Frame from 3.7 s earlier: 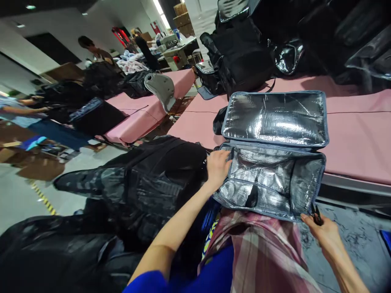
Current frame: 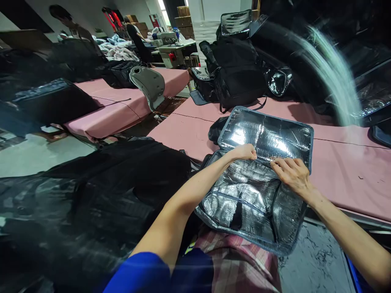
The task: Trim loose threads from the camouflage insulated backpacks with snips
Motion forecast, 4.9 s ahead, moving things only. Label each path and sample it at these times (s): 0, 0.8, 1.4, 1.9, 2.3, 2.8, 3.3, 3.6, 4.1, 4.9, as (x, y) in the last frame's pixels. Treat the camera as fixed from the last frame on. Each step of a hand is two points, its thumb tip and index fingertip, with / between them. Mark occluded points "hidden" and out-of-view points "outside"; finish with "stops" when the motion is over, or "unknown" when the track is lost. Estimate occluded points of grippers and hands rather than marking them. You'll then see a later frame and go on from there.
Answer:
small black thread snips: (266, 161) (267, 161) (267, 161) (267, 160) (268, 161) (271, 160) (277, 164) (279, 165) (277, 164) (281, 181)
left hand: (257, 161)/(251, 160) (257, 160)/(250, 160) (254, 159)/(250, 159) (254, 158)/(250, 159) (253, 158)/(250, 159) (254, 157)/(253, 162) (268, 168)/(266, 164) (266, 165)/(265, 165) (269, 168)/(266, 168) (255, 176)/(257, 174)
right hand: (277, 164)/(273, 163) (275, 163)/(274, 162) (276, 164)/(275, 164) (276, 163)/(275, 162) (276, 165)/(275, 165) (275, 162)/(276, 160) (282, 165)/(282, 162) (285, 166)/(285, 163) (284, 165)/(284, 168) (268, 177)/(267, 184)

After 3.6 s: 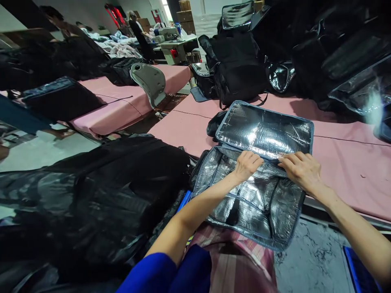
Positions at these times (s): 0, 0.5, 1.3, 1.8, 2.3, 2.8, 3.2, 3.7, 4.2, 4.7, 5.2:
camouflage insulated backpack with silver lining: (257, 168) (255, 166) (254, 174) stops
small black thread snips: (275, 162) (273, 161) (276, 179) (272, 181) (273, 177) (272, 178) (261, 173) (254, 166) (251, 167) (248, 165) (250, 164)
left hand: (262, 162)/(261, 162) (265, 165)/(262, 165) (250, 173)/(252, 171) (260, 171)/(258, 172) (261, 171)/(258, 173) (258, 169)/(256, 172) (252, 169)/(254, 173) (230, 161)/(233, 162) (236, 163)/(237, 164) stops
right hand: (281, 163)/(281, 160) (280, 162)/(280, 165) (264, 174)/(263, 181) (264, 178)/(264, 183) (276, 182)/(278, 181) (275, 181)/(277, 181) (265, 177)/(266, 178) (261, 173)/(255, 168) (258, 176)/(252, 171) (250, 170)/(252, 168) (254, 168)/(255, 166)

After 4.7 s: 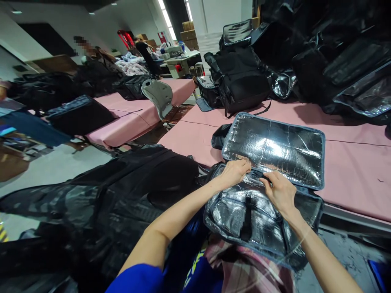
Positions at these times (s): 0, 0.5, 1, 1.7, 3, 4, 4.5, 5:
small black thread snips: (260, 173) (263, 172) (255, 169) (254, 169) (262, 180) (279, 181) (277, 177) (270, 173)
left hand: (247, 169)/(248, 172) (247, 170)/(248, 170) (246, 166)/(245, 169) (247, 165)/(246, 169) (231, 157)/(227, 167) (247, 162)/(244, 165) (256, 171)/(256, 174) (256, 169)/(255, 172)
right hand: (263, 178)/(265, 176) (267, 176)/(268, 174) (261, 169)/(260, 168) (259, 169)/(259, 169) (263, 180)/(258, 179) (280, 184)/(277, 185) (274, 182)/(275, 175) (275, 176)/(270, 173)

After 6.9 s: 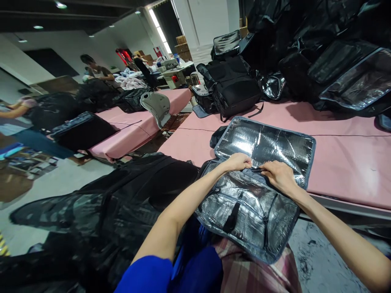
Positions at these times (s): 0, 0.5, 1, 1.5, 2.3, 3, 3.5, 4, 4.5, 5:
small black thread snips: (258, 169) (263, 170) (264, 171) (264, 174) (260, 188) (253, 193) (251, 184) (254, 184) (253, 185) (256, 186)
left hand: (247, 166)/(247, 169) (250, 165)/(250, 168) (253, 170)/(252, 172) (256, 174)/(254, 178) (242, 183)/(241, 185) (243, 183)/(242, 192) (241, 184)/(242, 194) (241, 182)/(241, 193) (241, 183)/(241, 194) (251, 188)/(250, 189)
right hand: (262, 170)/(260, 169) (272, 171)/(267, 170) (272, 171)/(267, 169) (273, 174)/(269, 173) (268, 191)/(265, 187) (262, 193)/(260, 193) (259, 187)/(257, 184) stops

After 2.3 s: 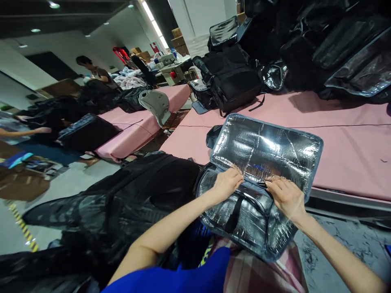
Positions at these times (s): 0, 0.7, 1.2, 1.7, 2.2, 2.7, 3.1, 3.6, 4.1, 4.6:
small black thread snips: (262, 185) (255, 190) (252, 181) (255, 181) (254, 182) (258, 183) (273, 190) (264, 190) (259, 188) (255, 184)
left hand: (243, 180)/(242, 182) (244, 180)/(243, 189) (242, 182)/(243, 191) (242, 180)/(242, 190) (242, 180)/(242, 192) (253, 185)/(251, 186) (252, 183)/(251, 185) (250, 182)/(250, 184) stops
right hand: (270, 188)/(267, 184) (264, 190)/(262, 190) (261, 184)/(259, 181) (262, 182)/(260, 179) (260, 183)/(259, 181) (263, 183)/(262, 181) (273, 192)/(273, 186) (270, 192)/(270, 190) (264, 190)/(264, 187) (258, 188)/(258, 185)

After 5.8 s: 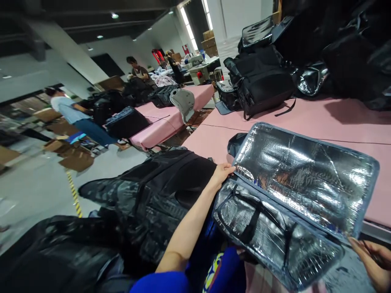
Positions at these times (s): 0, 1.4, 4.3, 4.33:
camouflage insulated backpack with silver lining: (290, 204) (279, 196) hidden hidden
left hand: (236, 167)/(233, 170) (257, 125)/(252, 128) unknown

